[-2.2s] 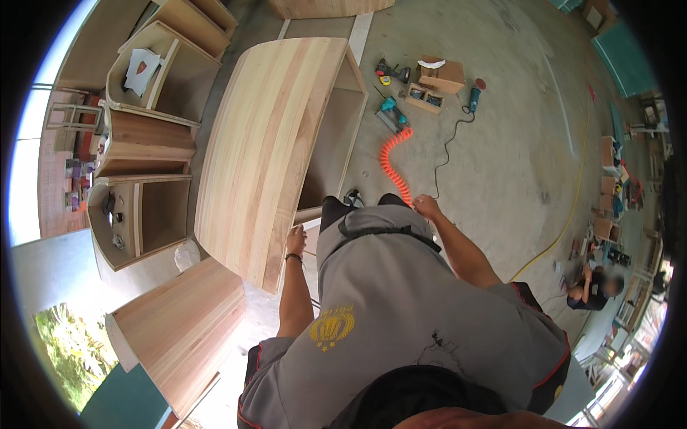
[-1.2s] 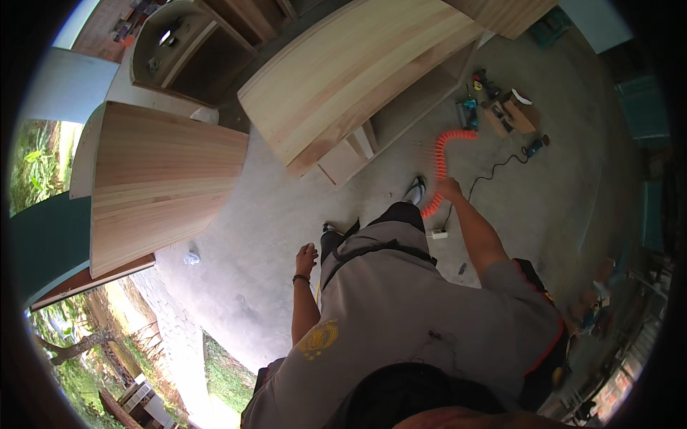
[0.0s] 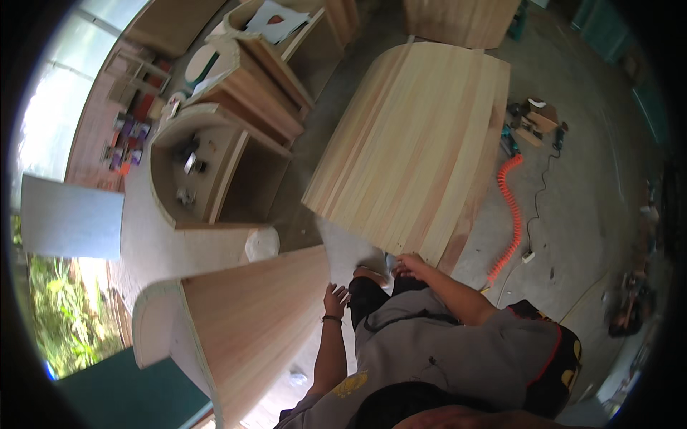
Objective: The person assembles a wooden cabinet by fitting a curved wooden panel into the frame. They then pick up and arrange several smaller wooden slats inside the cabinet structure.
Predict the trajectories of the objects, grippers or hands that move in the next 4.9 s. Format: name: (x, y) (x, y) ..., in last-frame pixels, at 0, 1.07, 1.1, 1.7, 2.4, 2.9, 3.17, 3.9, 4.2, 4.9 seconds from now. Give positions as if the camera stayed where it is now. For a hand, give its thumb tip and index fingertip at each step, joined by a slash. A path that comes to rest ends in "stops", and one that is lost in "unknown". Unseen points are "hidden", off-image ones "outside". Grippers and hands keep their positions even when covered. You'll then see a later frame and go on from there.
curved slatted wooden cabinet: (416, 150) (417, 154) (418, 156) (421, 153) (438, 119) (438, 100) (438, 99) (444, 87) (453, 81) (450, 75)
left hand: (329, 285)/(336, 285) (324, 217)/(338, 218) (324, 216)/(338, 218) (325, 214)/(340, 216) (348, 102)/(368, 98) (365, 40)/(381, 48) (380, 17)/(394, 24) outside outside (448, 35)/(446, 33)
right hand: (398, 258)/(396, 261) (430, 265)/(422, 258) (430, 264)/(422, 258) (435, 260)/(423, 254) (507, 122)/(517, 135) (524, 42)/(535, 57) (530, 18)/(545, 39) outside/(538, 3) outside outside

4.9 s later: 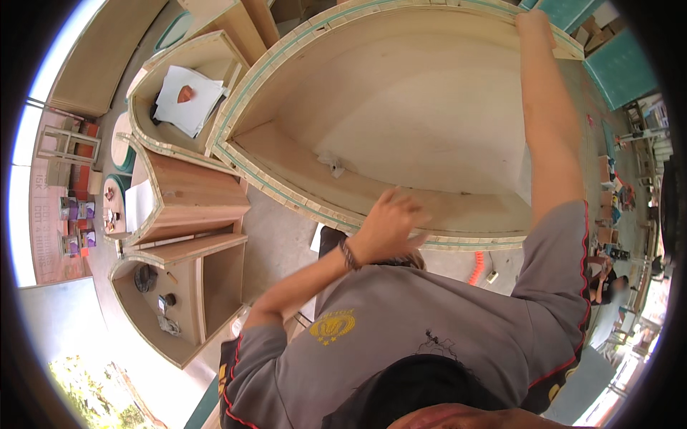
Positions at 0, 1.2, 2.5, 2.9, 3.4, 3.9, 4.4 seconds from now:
curved slatted wooden cabinet: (403, 123) (411, 65) (416, 69) (422, 48) (412, 33) (418, 28) (416, 41)
left hand: (429, 238)/(426, 219) (441, 156)/(430, 136) (451, 57)/(444, 37) (455, 38)/(445, 18) (453, 26)/(440, 7) (453, 24)/(444, 4) (454, 22)/(447, 2)
right hand: (547, 13)/(547, 30) (443, 141)/(454, 139) (453, 58)/(472, 51) (455, 35)/(471, 31) (450, 18)/(464, 15) stops

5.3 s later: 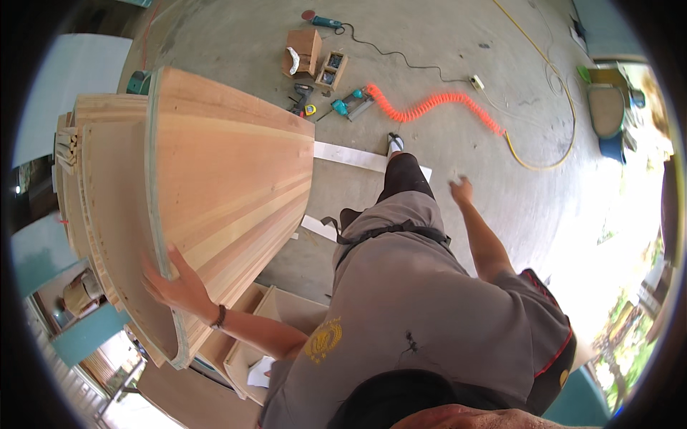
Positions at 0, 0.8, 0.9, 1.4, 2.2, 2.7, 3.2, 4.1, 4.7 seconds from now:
curved slatted wooden cabinet: (199, 198) (198, 187) (199, 182) (191, 152) stops
left hand: (169, 246)/(141, 252) (160, 77)/(144, 104) (149, 85)/(140, 108) (157, 73)/(137, 113) outside outside outside (223, 33)/(230, 34) (211, 68)/(220, 74)
right hand: (449, 182)/(461, 176) (441, 92)/(441, 94) (439, 90)/(440, 91) outside outside outside outside (186, 24)/(188, 25) (149, 103)/(150, 109)

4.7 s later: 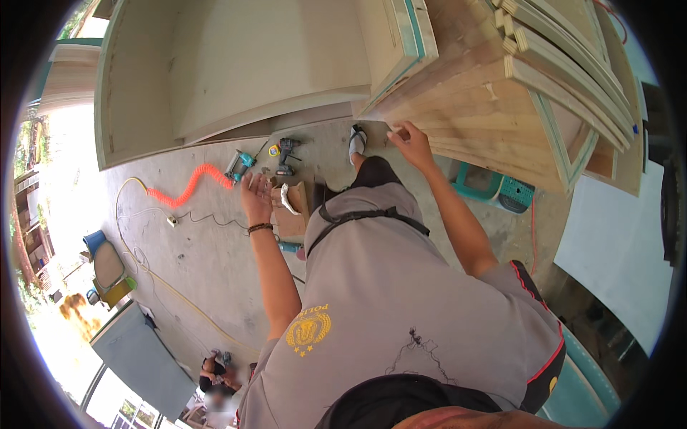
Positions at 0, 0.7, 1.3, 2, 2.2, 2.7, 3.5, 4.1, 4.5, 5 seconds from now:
curved slatted wooden cabinet: (258, 70) (258, 70) (264, 63) (258, 60) (259, 61) (265, 58) (257, 44) (247, 39) (242, 33) (255, 42)
left hand: (244, 178)/(251, 172) (160, 163)/(158, 169) (146, 163)/(149, 152) (171, 131)/(155, 154) (174, 127)/(157, 148) (174, 122)/(165, 130) (171, 126)/(165, 131) (172, 131)/(164, 140) stops
right hand: (391, 136)/(396, 128) (392, 117)/(396, 108) (390, 107)/(394, 98) (381, 107)/(385, 91) (382, 111)/(388, 98) (382, 110)/(388, 94) (446, 55)/(433, 39) (435, 46)/(416, 23) (427, 44)/(414, 21) (437, 43)/(416, 21)

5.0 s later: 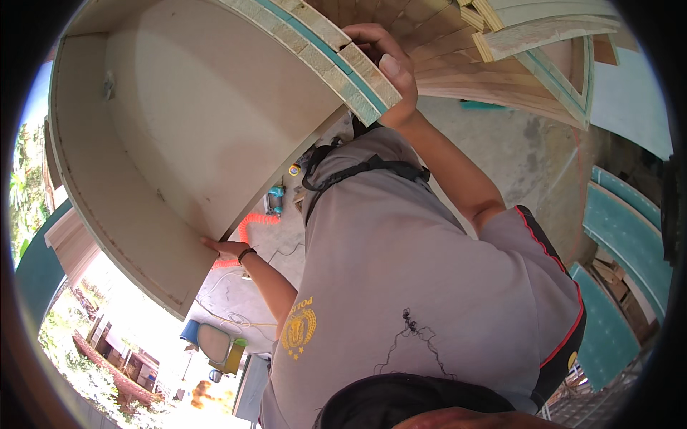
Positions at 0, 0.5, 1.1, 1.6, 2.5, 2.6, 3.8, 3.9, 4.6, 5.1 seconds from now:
curved slatted wooden cabinet: (209, 129) (207, 137) (209, 136) (203, 167) (215, 177) (213, 178) (212, 156) (209, 154) (204, 152) (210, 167)
left hand: (202, 238)/(201, 245) (202, 238)/(202, 242) (203, 238)/(202, 242) (203, 238)/(201, 239) (216, 231)/(219, 236) (216, 229)/(221, 237) (223, 215)/(230, 234) (224, 215)/(230, 234) (222, 215)/(228, 237) (221, 219)/(217, 232)
right hand: (385, 58)/(343, 37) (388, 58)/(346, 35) (388, 55)/(347, 37) (438, 105)/(372, 15) (293, 64)/outside (289, 64)/outside (271, 77)/(243, 16) (270, 78)/(245, 15) (276, 73)/(251, 12) (290, 65)/(263, 6)

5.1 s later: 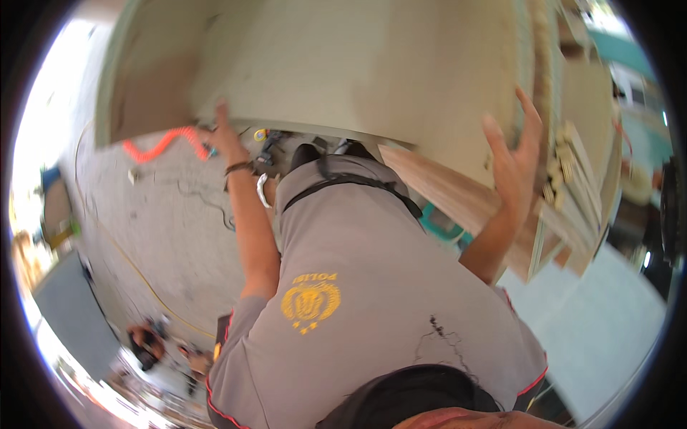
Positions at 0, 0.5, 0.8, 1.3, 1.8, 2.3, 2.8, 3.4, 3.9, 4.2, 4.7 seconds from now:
curved slatted wooden cabinet: (322, 64) (340, 58) (335, 58) (343, 43) (323, 64) stops
curved wooden slat: (572, 219) (572, 219) (572, 219) (572, 219) (572, 219) (572, 226) (555, 265) (448, 223) (331, 142) (330, 137) (325, 139)
left hand: (224, 104)/(199, 110) (220, 98)/(206, 103) (219, 97)/(207, 109) (215, 100)/(198, 103) (211, 100)/(191, 118) (241, 137)/(226, 130) (310, 145)/(314, 136) (329, 174)/(329, 173) (244, 135)/(244, 133) (241, 133)/(244, 129) (238, 132)/(245, 127)
right hand: (495, 122)/(522, 94) (479, 161)/(475, 148) (399, 165)/(401, 155) (373, 155)/(387, 148) (564, 235)/(564, 238) (575, 218)/(577, 229) (561, 273)/(561, 262) (453, 223)/(449, 199) (408, 159)/(405, 157) (405, 153)/(401, 150) (404, 154)/(401, 153)

